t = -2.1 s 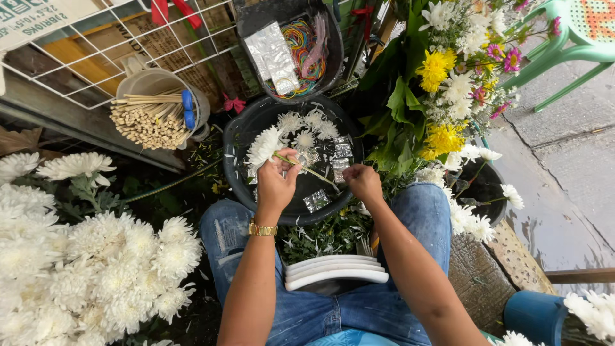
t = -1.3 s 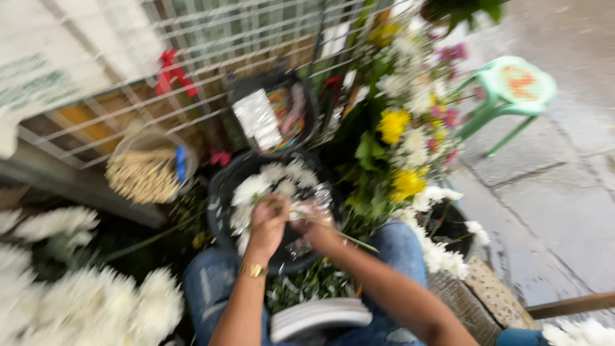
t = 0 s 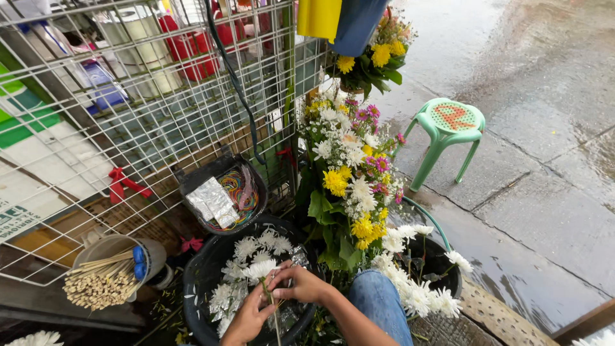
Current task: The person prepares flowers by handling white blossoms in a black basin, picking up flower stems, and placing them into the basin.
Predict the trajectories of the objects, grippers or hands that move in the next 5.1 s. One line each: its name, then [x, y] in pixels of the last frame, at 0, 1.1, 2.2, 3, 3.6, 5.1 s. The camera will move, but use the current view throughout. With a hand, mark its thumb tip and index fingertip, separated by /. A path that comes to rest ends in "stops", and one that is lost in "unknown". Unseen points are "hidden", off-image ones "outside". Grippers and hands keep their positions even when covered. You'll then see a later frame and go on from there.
white chrysanthemum on a stick: [259, 270] [280, 256] [280, 261] [285, 263] [281, 263] hidden
left hand: [277, 306]/[274, 271] [273, 293]/[282, 286] [275, 294]/[279, 289] [275, 286]/[274, 288] [278, 297]/[278, 291] [222, 292]/[225, 284]
right hand: [273, 295]/[270, 289] [274, 288]/[284, 289] [266, 291]/[277, 292] [264, 282]/[272, 266] [265, 295]/[267, 288] [368, 261]/[369, 253]

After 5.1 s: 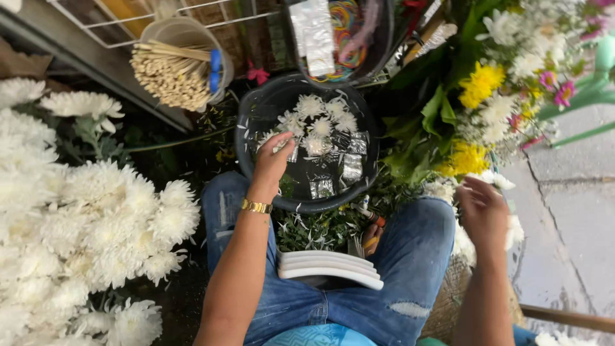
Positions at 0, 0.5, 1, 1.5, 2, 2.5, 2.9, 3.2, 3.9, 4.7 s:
small silvery foil piece: [280, 146] [279, 138] [291, 140] [302, 139] [330, 157] [328, 162] [326, 169] [279, 134] [282, 132] [286, 130]
left hand: [292, 140]/[294, 133] [291, 132]/[288, 130] [299, 138]/[299, 135] [310, 140]/[308, 138] [330, 168]/[332, 154] [332, 172]/[328, 163] [330, 176]/[330, 170] [287, 136]/[286, 125] [317, 164]/[314, 138] [296, 129]/[294, 123]
right hand: [459, 189]/[463, 180] [324, 165]/[338, 152] [341, 152]/[348, 144] [327, 161]/[338, 161] [331, 163]/[333, 148] [321, 173]/[324, 161] [323, 174]/[322, 169] [314, 174]/[316, 169] [312, 153]/[335, 165] [340, 171]/[345, 158]

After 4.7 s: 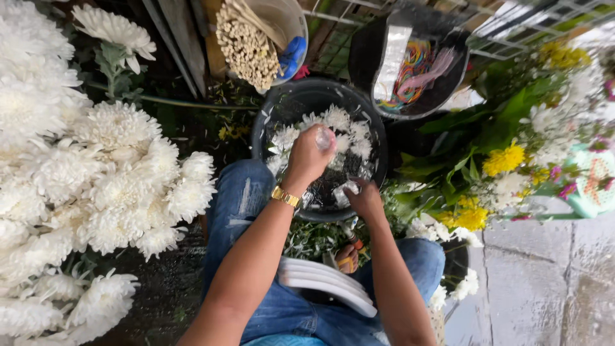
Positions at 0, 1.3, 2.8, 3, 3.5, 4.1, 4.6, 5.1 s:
white chrysanthemum blossom: hidden hidden [353, 143] [354, 143] [341, 127] [376, 151] [573, 160] [353, 237]
small silvery foil piece: [324, 139] [312, 129] hidden hidden hidden hidden hidden hidden
left hand: [334, 142]/[333, 136] [324, 125]/[326, 116] [360, 172]/[350, 176] [362, 169]/[347, 176] [350, 153]/[340, 147] [365, 170]/[369, 173] [340, 132]/[342, 131] [314, 122]/[319, 117]
right hand: [344, 190]/[351, 179] [330, 150]/[327, 144] [349, 185]/[353, 176] [353, 181]/[354, 178] [326, 231]/[321, 208] [342, 188]/[343, 179] [505, 190]/[494, 186] [359, 217]/[360, 223]

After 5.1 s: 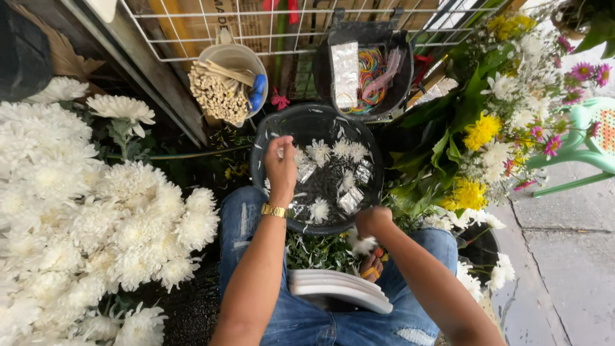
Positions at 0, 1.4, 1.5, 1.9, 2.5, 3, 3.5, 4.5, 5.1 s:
white chrysanthemum blossom: [362, 244] [382, 183] [381, 182] [390, 174] [347, 166] [340, 163] [343, 163] [349, 157] [353, 150]
left hand: [287, 143]/[291, 138] [359, 209]/[369, 171] [362, 204]/[366, 170] [354, 200]/[361, 175] [349, 193]/[350, 189] [350, 193]/[343, 190] [346, 195]/[343, 191] [342, 189]/[342, 182] [339, 184]/[338, 182]
right hand: [364, 224]/[366, 229] [371, 189]/[369, 185] [371, 190]/[368, 185] [364, 182]/[371, 195] [356, 195]/[363, 180] [353, 196]/[354, 192] [349, 196]/[350, 194] [310, 72]/[309, 55] [249, 101]/[247, 98]

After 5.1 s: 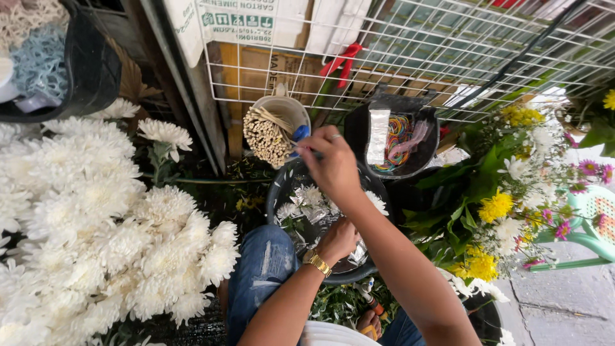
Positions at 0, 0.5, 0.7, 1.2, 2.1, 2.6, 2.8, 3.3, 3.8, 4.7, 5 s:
white chrysanthemum blossom: [375, 204] [348, 200] [361, 207] [374, 221] [332, 185] [333, 185] [333, 186] [351, 196] [335, 188] [380, 219] [377, 223]
thin wooden skewer: [291, 144] [433, 240] [360, 280] [351, 272] [372, 229] [370, 229] [370, 230] [369, 240] [382, 244] [365, 279] [357, 277]
yellow rubber band: hidden hidden hidden hidden [378, 246] [377, 246] [376, 246] [370, 248] [347, 243] hidden hidden
left hand: [357, 235]/[356, 232] [347, 234]/[347, 221] [357, 250]/[357, 241] [359, 255]/[361, 245] [354, 215]/[352, 200] [353, 213]/[352, 205] [353, 215]/[352, 204] [363, 222]/[363, 220] [361, 223]/[361, 212] [371, 256]/[388, 236] [360, 263]/[371, 234]
right hand: [298, 149]/[297, 146] [464, 248]/[470, 251] [374, 257]/[374, 254] [357, 245]/[359, 242] [383, 240]/[380, 239] [380, 242]/[377, 242] [380, 241]/[377, 242] [369, 252]/[373, 252] [335, 266]/[338, 271] [405, 240]/[412, 242] [378, 263]/[371, 251]

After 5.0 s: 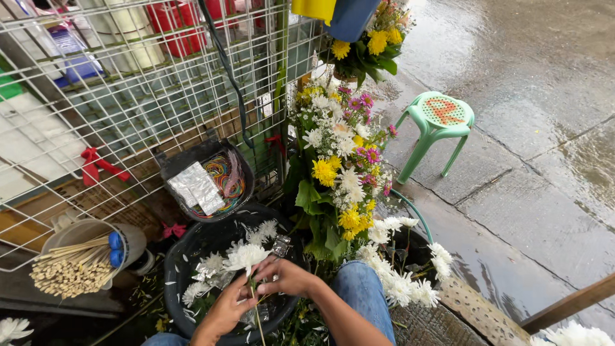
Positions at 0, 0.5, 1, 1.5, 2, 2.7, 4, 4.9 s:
white chrysanthemum blossom: [246, 257] [257, 239] [267, 241] [267, 247] [270, 241] [258, 252] [258, 250] [278, 243]
thin wooden skewer: [258, 315] [257, 310] [256, 297] [254, 308] [257, 295] [253, 304] [251, 303] [263, 286]
left hand: [259, 300]/[257, 266] [258, 277]/[263, 271] [256, 277]/[266, 274] [260, 282]/[262, 277] [263, 281]/[270, 274] [261, 282]/[260, 274] [257, 273]/[259, 275] [262, 275]/[267, 289]
right hand: [257, 293]/[252, 285] [252, 270]/[261, 273] [251, 277]/[264, 273] [253, 274]/[265, 272] [255, 275]/[268, 272] [256, 272]/[259, 262] [250, 273]/[259, 270] [268, 258]/[271, 257]

